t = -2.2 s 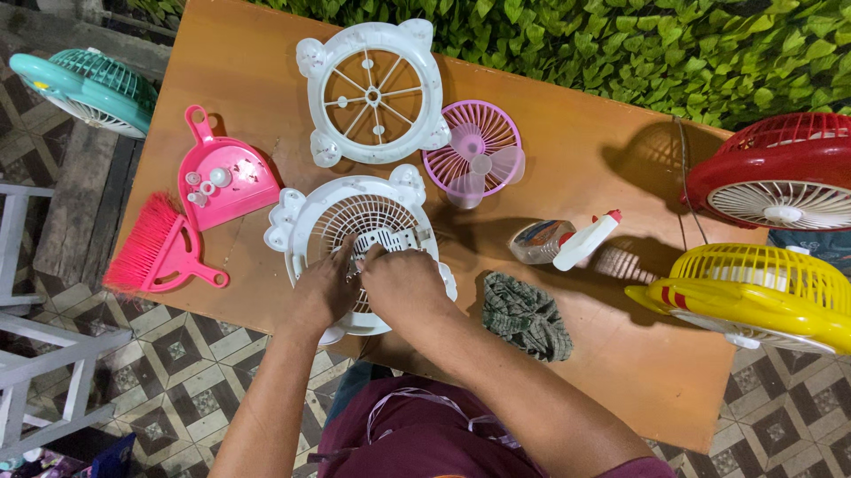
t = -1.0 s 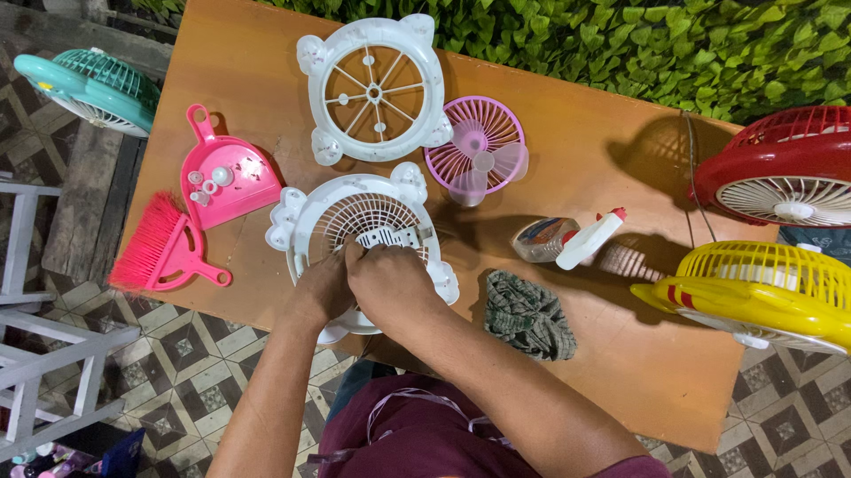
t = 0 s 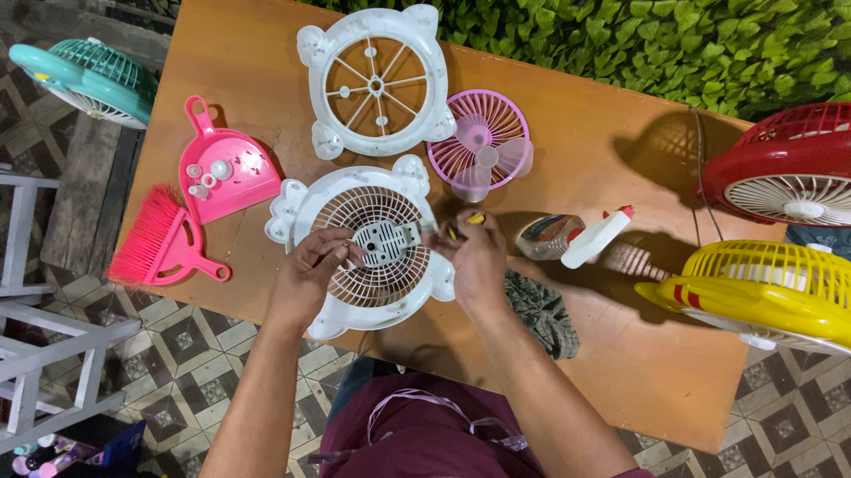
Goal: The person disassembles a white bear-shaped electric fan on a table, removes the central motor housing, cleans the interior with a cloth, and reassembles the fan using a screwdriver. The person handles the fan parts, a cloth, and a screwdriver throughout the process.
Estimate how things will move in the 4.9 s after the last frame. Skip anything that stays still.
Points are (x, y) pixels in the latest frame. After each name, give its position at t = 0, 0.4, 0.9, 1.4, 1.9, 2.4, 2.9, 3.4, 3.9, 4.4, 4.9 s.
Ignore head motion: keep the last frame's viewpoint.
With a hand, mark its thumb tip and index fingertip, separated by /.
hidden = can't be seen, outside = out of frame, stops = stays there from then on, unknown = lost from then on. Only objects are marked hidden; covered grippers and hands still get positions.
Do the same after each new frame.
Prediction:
yellow and black screwdriver: (459, 227) (390, 254) (376, 216) (367, 217) (374, 210) (393, 210) (370, 224) hidden hidden hidden hidden
left hand: (344, 250)/(352, 232) (358, 259)/(366, 230) (279, 262)/(271, 250) (304, 273)/(312, 282) (302, 275)/(310, 282) (323, 284)/(311, 285) stops
right hand: (462, 222)/(460, 221) (365, 260)/(363, 263) (379, 223)/(382, 218) (375, 227)/(376, 221) (366, 215)/(379, 200) (376, 213)/(389, 206) (360, 233)/(373, 221) (355, 233)/(373, 229) (360, 237)/(363, 213) (373, 232)/(373, 216) (345, 238)/(347, 224)

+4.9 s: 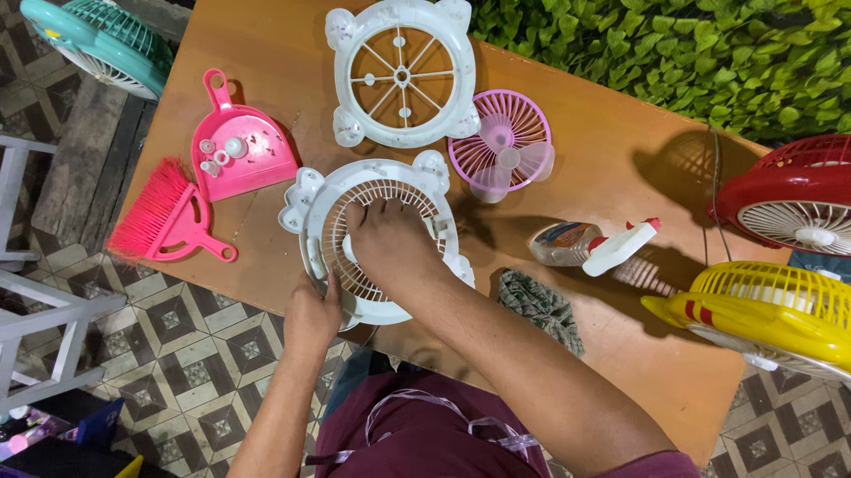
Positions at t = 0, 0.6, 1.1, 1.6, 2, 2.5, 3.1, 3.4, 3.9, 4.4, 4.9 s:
yellow and black screwdriver: hidden hidden hidden hidden hidden (512, 266) (495, 294) (486, 291) stops
left hand: (336, 272)/(320, 285) (335, 272)/(320, 282) (336, 271)/(320, 282) (336, 271)/(320, 286) (335, 271)/(320, 286) (337, 263)/(321, 281) (269, 220)/(268, 216) (261, 184)/(261, 154) (268, 167)/(263, 148) (266, 152)/(261, 146) (262, 156)/(245, 154)
right hand: (369, 234)/(372, 220) (389, 241)/(391, 219) (381, 238)/(377, 219) (380, 239)/(376, 219) (381, 235)/(379, 215) (517, 271)/(527, 262) (496, 306)/(508, 305) (486, 302)/(501, 300) stops

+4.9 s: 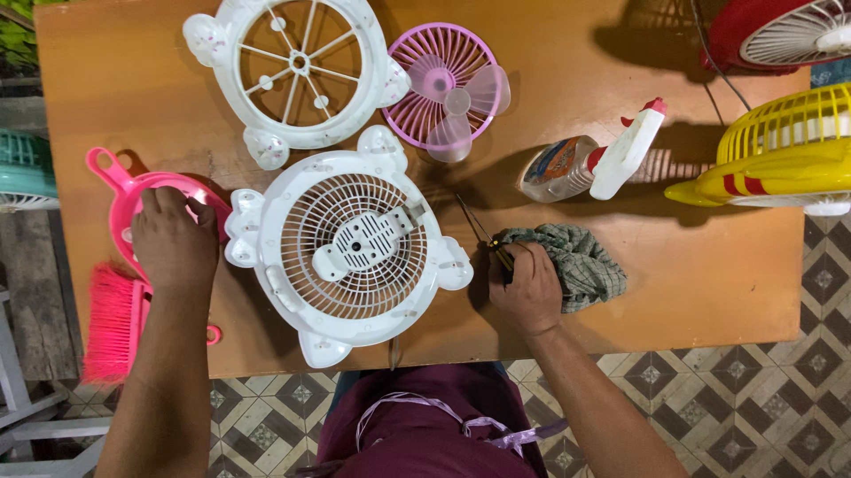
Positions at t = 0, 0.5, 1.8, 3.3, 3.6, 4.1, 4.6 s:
left hand: (200, 204)/(181, 209) (267, 276)/(264, 273) (260, 295)/(258, 287) (313, 244)/(311, 234) (314, 246)/(319, 236) (317, 241)/(313, 231) (318, 235)/(315, 223)

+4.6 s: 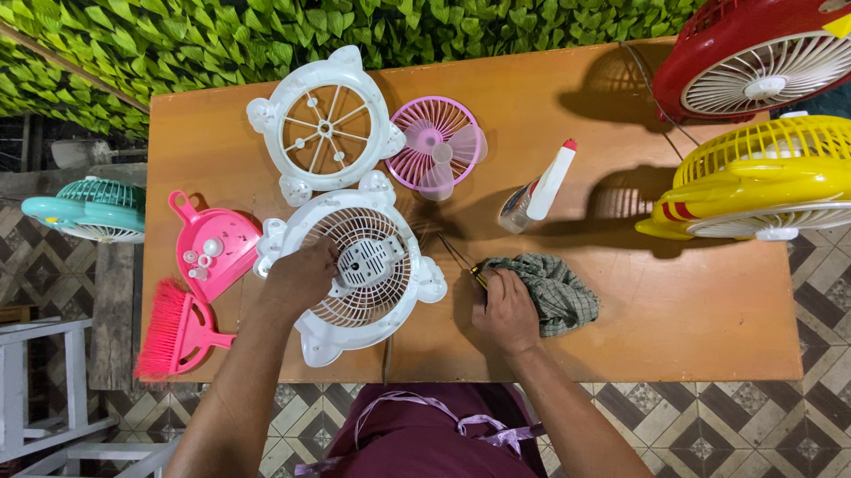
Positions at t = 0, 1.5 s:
yellow and black screwdriver: (471, 271) (408, 250)
left hand: (331, 266)/(330, 257) (337, 313)/(343, 326)
right hand: (478, 288)/(486, 273) (405, 264)/(410, 250)

